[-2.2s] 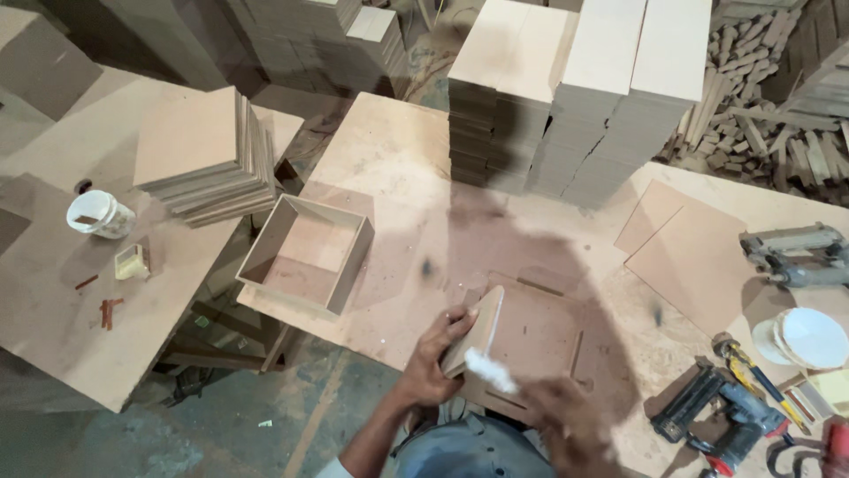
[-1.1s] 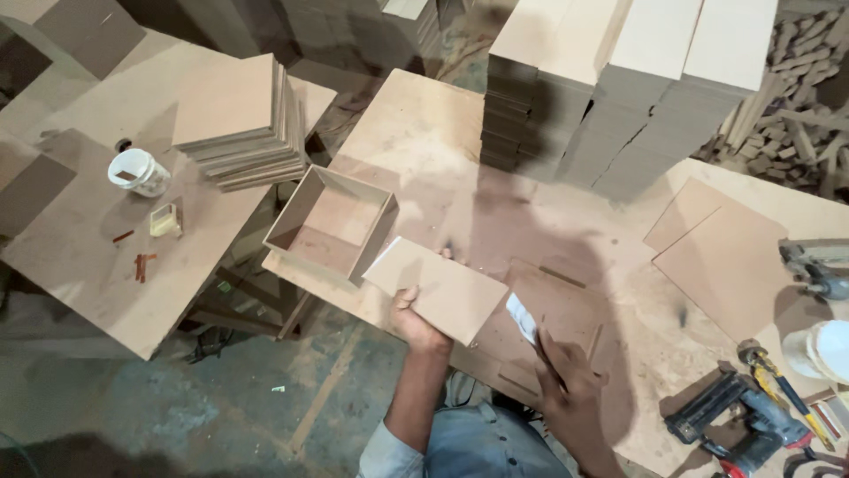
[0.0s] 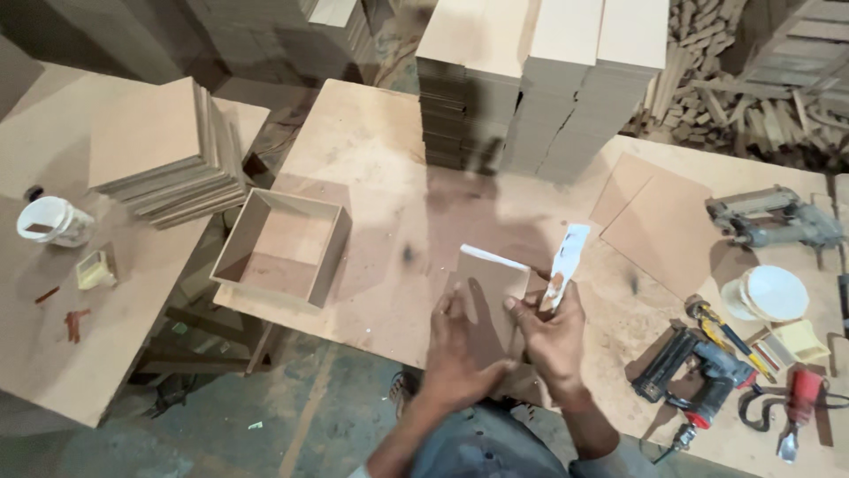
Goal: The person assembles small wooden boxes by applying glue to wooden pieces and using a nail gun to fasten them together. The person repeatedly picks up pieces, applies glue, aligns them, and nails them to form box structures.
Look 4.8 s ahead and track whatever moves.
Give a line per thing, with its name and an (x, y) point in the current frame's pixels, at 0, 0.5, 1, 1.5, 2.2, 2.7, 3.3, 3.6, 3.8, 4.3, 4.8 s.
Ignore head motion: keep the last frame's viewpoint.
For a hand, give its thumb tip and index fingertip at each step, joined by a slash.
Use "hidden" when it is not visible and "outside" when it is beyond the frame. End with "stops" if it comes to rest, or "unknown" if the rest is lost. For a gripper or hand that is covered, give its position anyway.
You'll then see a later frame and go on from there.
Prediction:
wooden glue spreader stick: (561, 276) (524, 336) (509, 362) (814, 308) (820, 298) stops
MDF side panel with glued ends: (488, 308) (452, 304) (446, 295) (449, 310) (558, 337) (564, 327) (562, 311) stops
MDF side panel with glued ends: hidden hidden hidden (401, 290) (428, 304) (375, 301) (460, 304) stops
plain rectangular MDF panel: hidden hidden hidden hidden hidden (573, 67) (568, 26) (534, 56) (559, 124) (512, 267) (507, 269)
left hand: (494, 343)/(448, 288) (432, 310)/(445, 311) (421, 301)/(429, 302) (435, 330)/(428, 321) (421, 304)/(423, 294) (367, 308)/(375, 303) (464, 307)/(458, 274) (465, 302)/(455, 268) (472, 281)/(457, 245) (471, 273)/(469, 230) (466, 275)/(469, 233)
right hand: (509, 303)/(533, 275) (535, 352)/(537, 324) (531, 384)/(519, 358) (796, 306)/(798, 309) (562, 329)/(563, 320) (557, 311)/(586, 310) (527, 24)/outside (515, 101)/(550, 63) (559, 184)/(570, 154) (552, 275)/(547, 263) (541, 272)/(537, 267)

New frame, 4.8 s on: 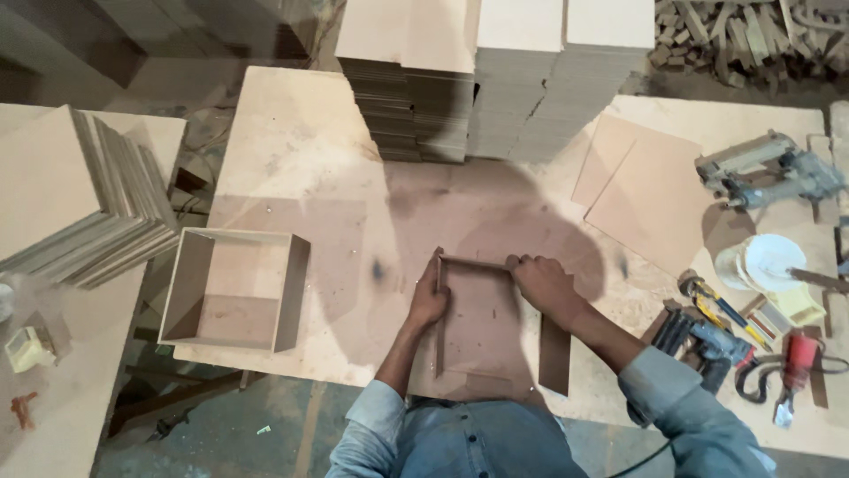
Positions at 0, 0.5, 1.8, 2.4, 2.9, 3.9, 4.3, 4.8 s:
MDF side panel with glued ends: (554, 348) (560, 343) (554, 331) stops
plain rectangular MDF panel: (488, 266) (503, 271) stops
plain rectangular MDF panel: (610, 24) (610, 24) (610, 24) outside (619, 415) (489, 399) (488, 397) (492, 388)
left hand: (445, 286)/(441, 239) (444, 287)/(443, 245) (451, 278)/(453, 239) (419, 281)/(399, 251) (401, 341)/(415, 308) (406, 396)/(434, 370) (410, 388)/(432, 370) (420, 377)/(432, 368)
right hand: (525, 272)/(520, 266) (552, 287)/(573, 255) (556, 270)/(590, 234) (612, 16)/outside (583, 443)/(601, 421) (468, 399)/(475, 401) (463, 389)/(474, 400) (465, 370)/(462, 385)

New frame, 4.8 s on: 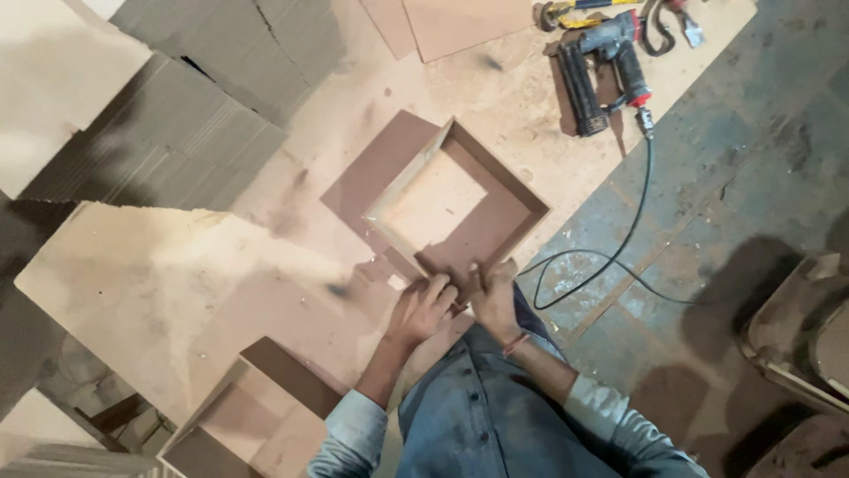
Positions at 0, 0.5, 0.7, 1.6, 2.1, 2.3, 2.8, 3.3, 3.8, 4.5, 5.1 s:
plain rectangular MDF panel: (504, 252) (498, 246) (488, 255) (471, 265) (473, 265) (473, 265) (475, 264) (476, 264) (484, 263) (485, 262) (491, 262)
grey and red pneumatic nail gun: (601, 66) (601, 66) (601, 66) (620, 56) (625, 89) (605, 160) (587, 183) (583, 185) (592, 181) stops
left hand: (453, 308)/(452, 293) (491, 279)/(474, 249) (551, 218)/(536, 177) (539, 205)/(522, 185) (536, 207)/(519, 188) (535, 208)/(518, 187) (537, 208)/(517, 186) (535, 210)/(517, 187) (539, 208)/(513, 178) (535, 210)/(514, 179) (535, 205)/(520, 177)
right hand: (473, 265)/(484, 276) (538, 236)/(537, 224) (553, 207)/(546, 201) (592, 77)/(623, 37) (616, 108)/(610, 103) (603, 168)/(592, 165) (588, 195)/(581, 193) (587, 200)/(579, 196) (598, 200)/(588, 192) (603, 202)/(596, 194) (606, 200)/(599, 193)

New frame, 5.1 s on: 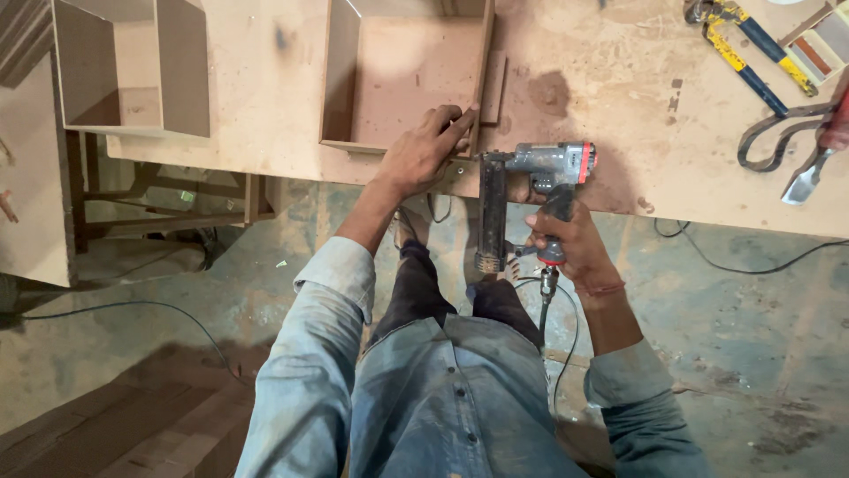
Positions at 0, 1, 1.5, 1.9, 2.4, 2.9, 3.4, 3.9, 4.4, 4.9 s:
grey and red pneumatic nail gun: (531, 186) (498, 208) (498, 208) (501, 207) (500, 208) (547, 202) (598, 87) (557, 48) (536, 80) (538, 70)
left hand: (468, 145)/(481, 103) (478, 204)/(461, 187) (476, 207)/(460, 189) (478, 210)/(460, 191) (476, 211)/(457, 192) (479, 163)/(470, 154) (493, 16)/outside (486, 7)/(481, 13) (475, 46)/(470, 45) (479, 42)/(474, 46)
right hand: (530, 219)/(536, 211) (500, 261)/(496, 211) (498, 261)/(496, 213) (497, 262)/(497, 215) (497, 264)/(496, 218) (554, 237)/(559, 181) (602, 102)/(602, 96) (565, 59)/(554, 64) (540, 90)/(537, 97) (549, 86)/(549, 86)

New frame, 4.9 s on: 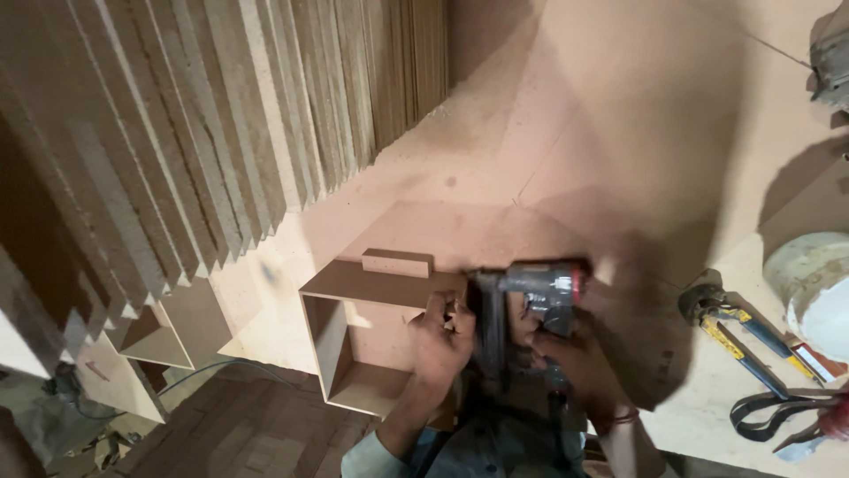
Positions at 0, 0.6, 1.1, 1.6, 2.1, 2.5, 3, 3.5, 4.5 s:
grey and red pneumatic nail gun: (525, 308) (524, 320) (525, 320) (530, 328) (528, 333) (531, 347) (534, 348) (567, 258) (510, 234)
left hand: (460, 303)/(456, 297) (460, 302)/(457, 296) (460, 301)/(456, 294) (460, 310)/(438, 289) (457, 310)/(442, 291) (458, 329)/(421, 294) (461, 324)/(431, 291) (475, 331)/(433, 294) (488, 335)/(452, 295)
right hand: (535, 339)/(536, 330) (529, 350)/(532, 339) (527, 351)/(531, 343) (531, 362)/(536, 356) (526, 367)/(531, 362) (529, 383)/(529, 361) (531, 380)/(530, 358) (579, 287)/(578, 270) (535, 236)/(539, 216)

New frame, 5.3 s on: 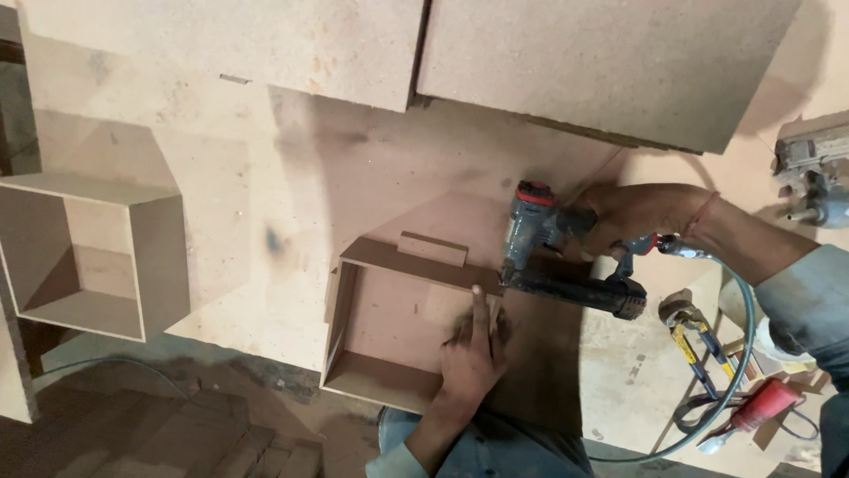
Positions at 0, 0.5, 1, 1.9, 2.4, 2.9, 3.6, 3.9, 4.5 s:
MDF side panel with glued ends: (341, 319) (341, 319) (342, 313) (347, 309) (336, 293) (338, 290) (344, 288) stops
grey and red pneumatic nail gun: (554, 248) (557, 244) (559, 234) (446, 197) (456, 202) (429, 204) (442, 197) (443, 206) (450, 208)
left hand: (494, 327)/(471, 287) (495, 324)/(471, 283) (361, 286)/(332, 251) (379, 261)/(377, 248) (373, 265)/(372, 254) (377, 268)/(370, 257) (370, 305)/(369, 249) (374, 297)/(370, 248) (379, 300)/(375, 251)
right hand: (577, 257)/(578, 251) (581, 252)/(579, 245) (579, 260)/(576, 244) (467, 210)/(464, 208) (476, 206)/(471, 189) (450, 204)/(446, 191) (459, 200)/(457, 191) (468, 209)/(462, 206) (478, 212)/(467, 213)

